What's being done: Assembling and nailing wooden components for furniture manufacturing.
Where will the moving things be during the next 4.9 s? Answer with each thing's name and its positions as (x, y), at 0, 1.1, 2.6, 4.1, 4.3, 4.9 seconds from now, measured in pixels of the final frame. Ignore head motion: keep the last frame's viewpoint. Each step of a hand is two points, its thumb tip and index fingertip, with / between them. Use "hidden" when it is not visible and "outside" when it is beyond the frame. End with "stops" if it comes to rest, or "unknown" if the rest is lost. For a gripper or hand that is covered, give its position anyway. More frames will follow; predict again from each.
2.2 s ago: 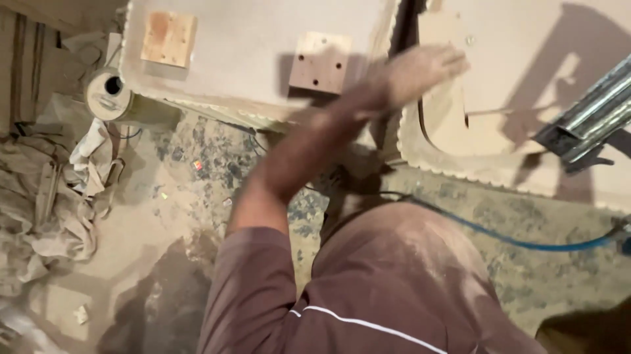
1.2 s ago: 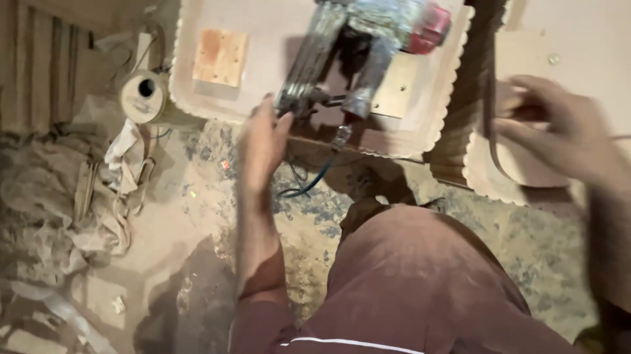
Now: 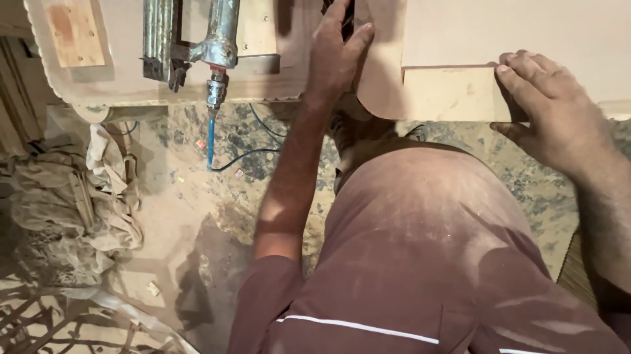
L-shaped wooden corner template: (389, 88) (365, 99) (392, 97) (363, 113) (356, 117) (346, 117)
left hand: (368, 27)/outside (375, 13)/outside unknown
right hand: (493, 133)/(501, 68) (484, 127)/(479, 74) (503, 124)/(500, 74) unknown

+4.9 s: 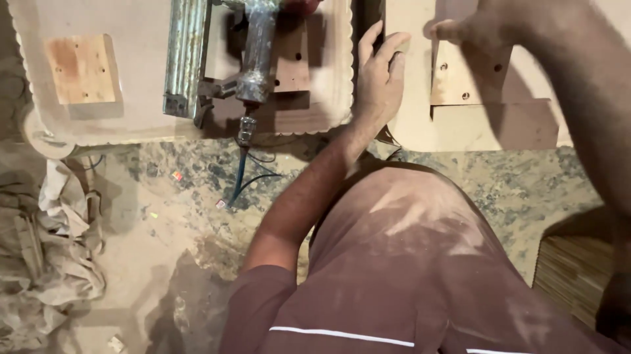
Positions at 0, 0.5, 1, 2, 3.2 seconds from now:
pneumatic nail gun with red cap: (229, 41) (229, 41) (229, 41) (229, 41) (317, 22)
L-shaped wooden corner template: (419, 118) (427, 121) (425, 121) (421, 115) (485, 120)
left hand: (403, 55)/(408, 35) (409, 54)/(415, 33) (409, 53)/(415, 32) (400, 41)/(408, 23) (336, 68)/(306, 42)
right hand: (460, 36)/(487, 17) (447, 48)/(488, 24) (475, 50)/(499, 29) (523, 152)/(517, 94) (509, 186)/(522, 146)

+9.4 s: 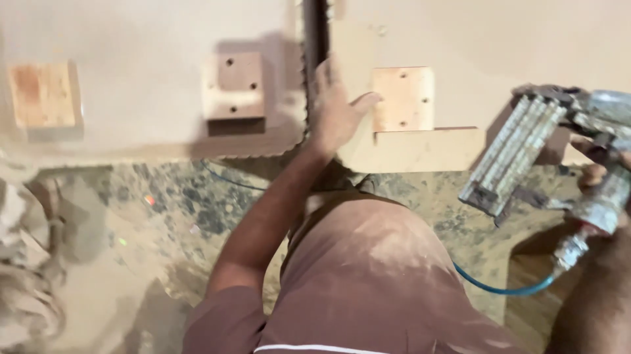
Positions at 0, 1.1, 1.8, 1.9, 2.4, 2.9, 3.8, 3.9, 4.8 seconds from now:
pneumatic nail gun with red cap: hidden (477, 35) outside stops
L-shaped wooden corner template: (363, 146) (216, 175) (483, 216) (516, 223) (544, 122) (517, 111) (508, 109) (507, 111) (514, 113)
left hand: (379, 102)/(332, 49) (174, 153)/(142, 140) (392, 163)/(403, 149) (459, 171)/(454, 158) (491, 186)/(480, 177) (425, 150)/(446, 100) (425, 145)/(437, 99) (423, 146)/(436, 101) (424, 140)/(445, 96)

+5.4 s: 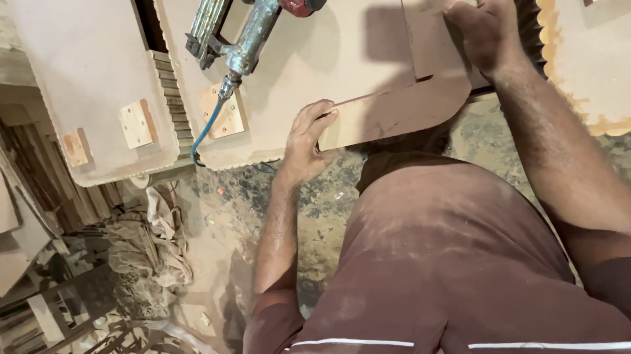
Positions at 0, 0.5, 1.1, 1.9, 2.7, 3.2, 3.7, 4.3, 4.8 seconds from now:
L-shaped wooden corner template: (441, 94) (436, 101) (426, 98) (432, 104) (432, 128) (432, 128) (432, 128) (442, 118) (447, 117)
square wooden block with four holes: outside outside outside outside (508, 36) (428, 62) (371, 81) (388, 74) (389, 72)
left hand: (343, 152)/(336, 112) (342, 152)/(334, 117) (339, 152)/(332, 114) (340, 160)/(333, 122) (407, 146)/(395, 90) (405, 95)/(400, 108) (359, 108)/(359, 53) (374, 114)/(383, 60) (384, 108)/(381, 62)
right hand: (452, 10)/(450, 25) (449, 9)/(437, 4) (438, 11)/outside (564, 21)/outside (620, 54)/(499, 51) unknown

